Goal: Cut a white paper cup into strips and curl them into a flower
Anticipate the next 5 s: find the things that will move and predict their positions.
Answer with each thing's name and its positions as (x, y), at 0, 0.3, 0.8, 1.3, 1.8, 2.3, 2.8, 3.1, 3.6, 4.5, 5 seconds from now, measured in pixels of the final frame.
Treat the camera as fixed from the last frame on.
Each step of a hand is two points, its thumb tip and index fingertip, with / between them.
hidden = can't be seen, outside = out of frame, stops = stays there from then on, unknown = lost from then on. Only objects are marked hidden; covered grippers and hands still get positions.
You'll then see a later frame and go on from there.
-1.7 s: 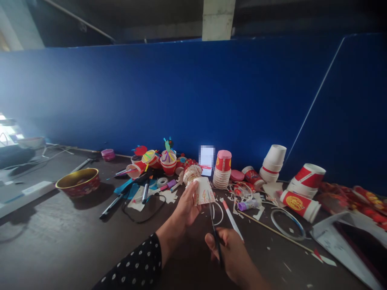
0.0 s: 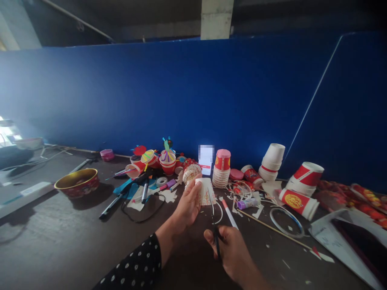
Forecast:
left hand: (202, 182)/(202, 175) (202, 182)/(201, 174) (203, 182)/(203, 175) (207, 186)/(207, 177) (207, 186)/(207, 177) (206, 186)/(206, 177) (205, 186)/(205, 176) (204, 184)/(209, 184) (203, 184)/(209, 188) (200, 181)/(204, 182) (201, 182)/(205, 180)
right hand: (202, 231)/(217, 249) (203, 232)/(217, 252) (204, 230)/(217, 252) (206, 227)/(215, 250) (205, 227)/(215, 249) (206, 227)/(214, 251) (207, 226)/(216, 251) (209, 223)/(214, 246) (210, 226)/(212, 248) (201, 233)/(213, 248) (203, 232)/(211, 249)

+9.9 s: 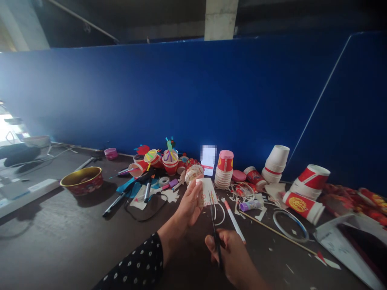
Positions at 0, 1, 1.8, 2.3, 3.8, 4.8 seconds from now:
white paper cup with red markings: (207, 192) (209, 193) (208, 192) (208, 193) (212, 198) (211, 197)
left hand: (203, 181)/(204, 175) (205, 183)/(204, 177) (204, 182)/(204, 176) (204, 182)/(204, 175) (209, 187)/(208, 177) (206, 186)/(207, 176)
right hand: (204, 234)/(214, 256) (203, 232)/(215, 252) (205, 233)/(217, 256) (204, 234)/(217, 255) (206, 230)/(218, 253) (209, 226)/(219, 252)

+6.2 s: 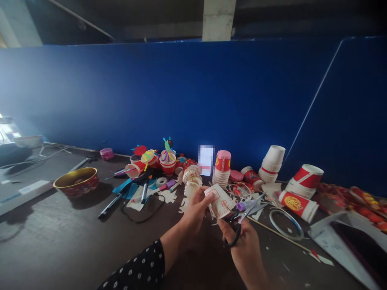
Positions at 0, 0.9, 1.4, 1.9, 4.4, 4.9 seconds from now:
white paper cup with red markings: (220, 201) (220, 202) (215, 206) (209, 206) (219, 228) (221, 232)
black-handled scissors: (238, 220) (246, 210) (241, 213) (244, 215) (260, 220) (260, 220)
left hand: (214, 193)/(212, 191) (205, 186)/(225, 197) (204, 187)/(216, 195) (201, 187)/(212, 191) (217, 207)/(224, 206) (219, 211)/(225, 211)
right hand: (218, 220)/(224, 224) (230, 212)/(233, 222) (227, 212)/(227, 218) (233, 205)/(234, 217) (231, 206)/(216, 215) (229, 209)/(216, 205)

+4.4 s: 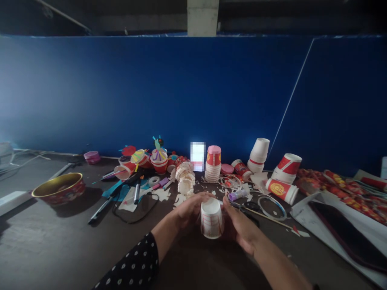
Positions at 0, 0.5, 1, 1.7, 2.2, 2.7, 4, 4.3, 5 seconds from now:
white paper cup with red markings: (212, 218) (214, 221) (214, 223) (214, 224) (212, 226) (215, 227) (214, 232) (214, 231) (215, 236)
left hand: (209, 199)/(216, 198) (211, 202)/(217, 202) (213, 199)/(219, 208) (212, 205)/(215, 199) (211, 210)/(215, 199) (213, 213)/(213, 199) (211, 223)/(219, 198) (211, 221)/(218, 202) (214, 219)/(220, 204)
right hand: (223, 197)/(209, 207) (220, 200)/(208, 197) (220, 203)/(210, 198) (219, 208)/(218, 203) (219, 213)/(216, 202) (220, 212)/(219, 200) unknown

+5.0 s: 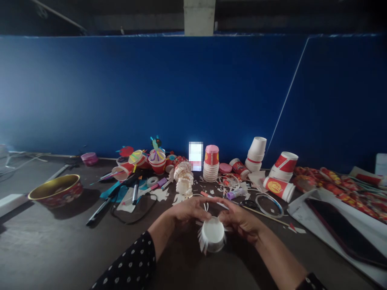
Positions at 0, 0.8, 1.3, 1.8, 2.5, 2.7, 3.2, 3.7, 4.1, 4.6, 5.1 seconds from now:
white paper cup with red markings: (213, 234) (212, 235) (214, 238) (216, 240) (215, 238) (214, 236) (215, 227) (216, 223) (214, 223) (212, 224) (210, 224)
left hand: (212, 218)/(218, 203) (210, 222)/(219, 196) (211, 223)/(217, 198) (214, 221)/(218, 198) (203, 213)/(204, 212) (207, 252)/(212, 214) (203, 242)/(218, 218) (206, 239)/(218, 212) (202, 232)/(220, 215) (201, 237)/(217, 212) (200, 230)/(214, 213)
right hand: (218, 219)/(211, 200) (219, 221)/(212, 195) (221, 224)/(212, 198) (225, 222)/(218, 194) (222, 221)/(218, 192) (222, 219)/(218, 192) (220, 211)/(221, 195) (221, 206)/(222, 195) stops

